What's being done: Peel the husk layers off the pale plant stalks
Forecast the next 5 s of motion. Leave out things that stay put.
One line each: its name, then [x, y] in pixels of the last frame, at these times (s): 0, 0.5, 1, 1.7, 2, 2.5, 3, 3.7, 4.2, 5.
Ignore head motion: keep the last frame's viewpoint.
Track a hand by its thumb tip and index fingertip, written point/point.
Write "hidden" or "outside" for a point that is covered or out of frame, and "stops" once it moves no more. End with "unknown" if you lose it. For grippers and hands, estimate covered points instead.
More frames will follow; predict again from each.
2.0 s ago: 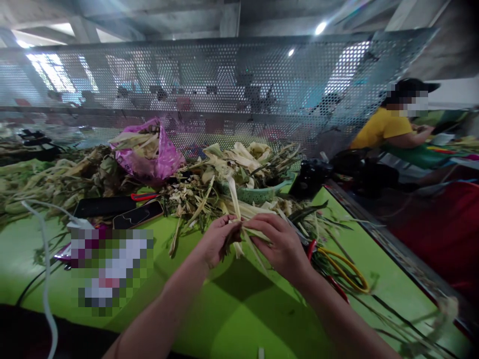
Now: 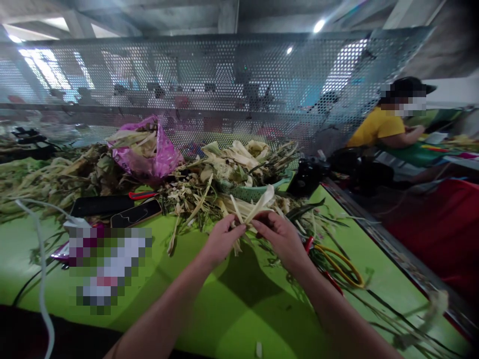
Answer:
pale husk-covered stalk: [244, 222] [243, 228] [243, 233] [242, 234] [242, 235] [242, 237] [242, 233] [229, 224] [231, 225] [234, 226]
left hand: [249, 225]/[250, 225] [245, 238]/[242, 232] [244, 239]/[244, 236] [244, 242]/[243, 239] [244, 242]/[241, 240] [244, 247]/[242, 243] unknown
right hand: [254, 221]/[252, 221] [252, 226]/[254, 226] [252, 232]/[251, 236] [251, 235]/[244, 232] [250, 234]/[246, 235] [249, 239]/[244, 240] [250, 235]/[238, 226] [235, 246]/[229, 241] [236, 242]/[236, 244] [247, 226]/[249, 225]

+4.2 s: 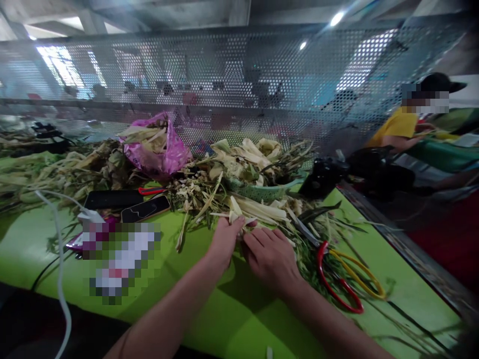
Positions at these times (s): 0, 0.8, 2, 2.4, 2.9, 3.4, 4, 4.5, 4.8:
pale husk-covered stalk: [241, 224] [245, 226] [259, 236] [258, 239] [268, 238] [255, 226] [248, 220] [251, 222] [249, 225]
left hand: [248, 217]/[243, 216] [248, 214]/[245, 219] [263, 228]/[262, 242] [270, 250]/[273, 251] [279, 245]/[280, 260] [252, 216]/[262, 228] [245, 212]/[249, 216] [258, 223]/[258, 219] [255, 220]/[252, 217]
right hand: [246, 242]/[246, 245] [259, 227]/[260, 225] [271, 219]/[276, 222] [261, 229]/[258, 225] [266, 225]/[269, 228] [271, 219]/[270, 218] [268, 222]/[271, 220] [252, 238]/[258, 246] [252, 241]/[258, 251]

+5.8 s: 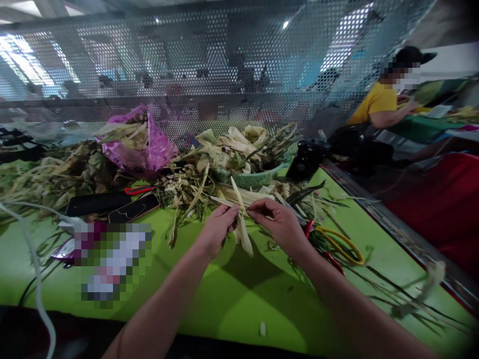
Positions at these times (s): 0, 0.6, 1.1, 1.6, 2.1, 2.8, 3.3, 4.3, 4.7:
left hand: [240, 206]/[242, 213] [248, 212]/[243, 213] [241, 207]/[239, 208] [238, 204]/[234, 206] [246, 216]/[242, 209] [247, 212]/[240, 210] [247, 211]/[240, 210] [252, 216]/[251, 220] [252, 219]/[254, 222]
right hand: [249, 212]/[250, 211] [260, 205]/[260, 197] [247, 218]/[246, 221] [248, 218]/[248, 224] [251, 215]/[250, 216] [249, 216]/[250, 221] [248, 219]/[251, 220] [257, 206]/[255, 205] [256, 209]/[255, 196]

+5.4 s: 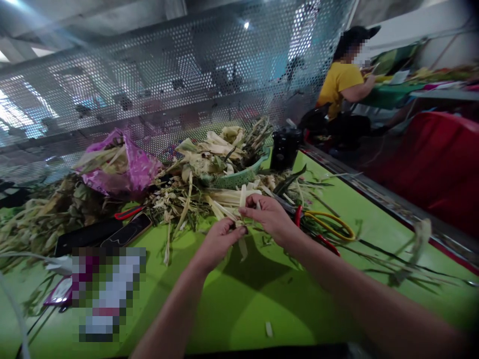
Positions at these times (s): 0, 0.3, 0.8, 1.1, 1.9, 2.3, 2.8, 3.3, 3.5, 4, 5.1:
pale husk-covered stalk: [240, 221] [236, 221] [242, 226] [245, 229] [233, 216] [236, 215] [225, 212] [227, 214] [226, 215] [227, 215] [238, 220]
left hand: [249, 228]/[253, 224] [247, 227]/[248, 227] [253, 227]/[255, 234] [260, 233]/[259, 239] [230, 212]/[232, 214] [237, 214]/[233, 217] [222, 208]/[220, 209] [226, 210]/[224, 217] [225, 209]/[220, 216] [229, 212]/[226, 218] [244, 221]/[249, 225]
right hand: [241, 207]/[247, 209] [239, 211]/[236, 200] [238, 212]/[242, 217] [238, 212]/[243, 217] [239, 208]/[243, 211] [242, 207]/[246, 211] [237, 211]/[239, 212] [235, 216]/[236, 220] [234, 216]/[238, 221] [236, 214]/[237, 215] [236, 213]/[238, 215]

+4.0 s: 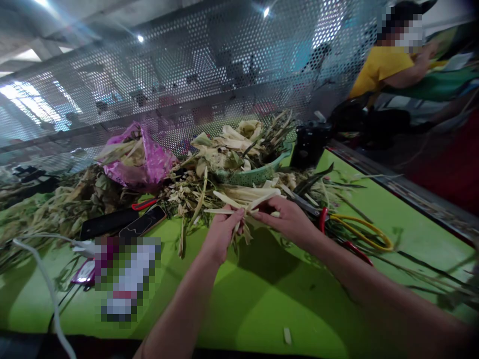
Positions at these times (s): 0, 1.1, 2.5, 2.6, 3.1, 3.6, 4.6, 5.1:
pale husk-covered stalk: [245, 213] [257, 219] [236, 214] [235, 213] [237, 213] [242, 216] [244, 213] [250, 209]
left hand: [247, 211]/[243, 216] [264, 221]/[268, 225] [234, 203]/[238, 207] [233, 202]/[238, 208] [242, 208]/[241, 218] [246, 208]/[244, 218] [241, 208]/[243, 215] [255, 215]/[258, 220]
right hand: [254, 213]/[254, 213] [255, 212]/[257, 214] [247, 218]/[258, 229] [248, 217]/[253, 225] [252, 219]/[244, 209] [256, 219]/[250, 218] [253, 222]/[244, 221] [256, 210]/[258, 211]

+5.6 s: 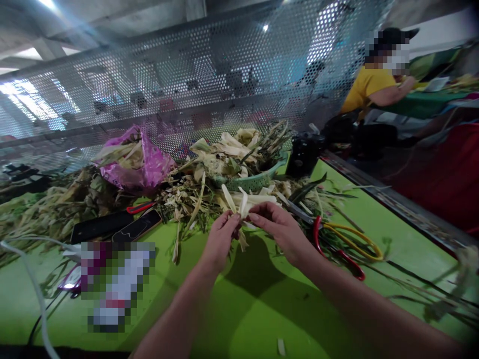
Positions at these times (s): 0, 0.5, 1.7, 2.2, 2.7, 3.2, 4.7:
left hand: [241, 215]/[242, 219] [243, 217]/[243, 220] [254, 229]/[257, 232] [254, 223]/[261, 222] [249, 227]/[251, 228] [252, 225]/[251, 229] [243, 223]/[243, 222]
right hand: [251, 215]/[253, 213] [255, 213]/[256, 206] [251, 221]/[255, 221] [256, 210]/[257, 207] [259, 210]/[257, 204] [251, 223]/[250, 224] [255, 220]/[253, 224]

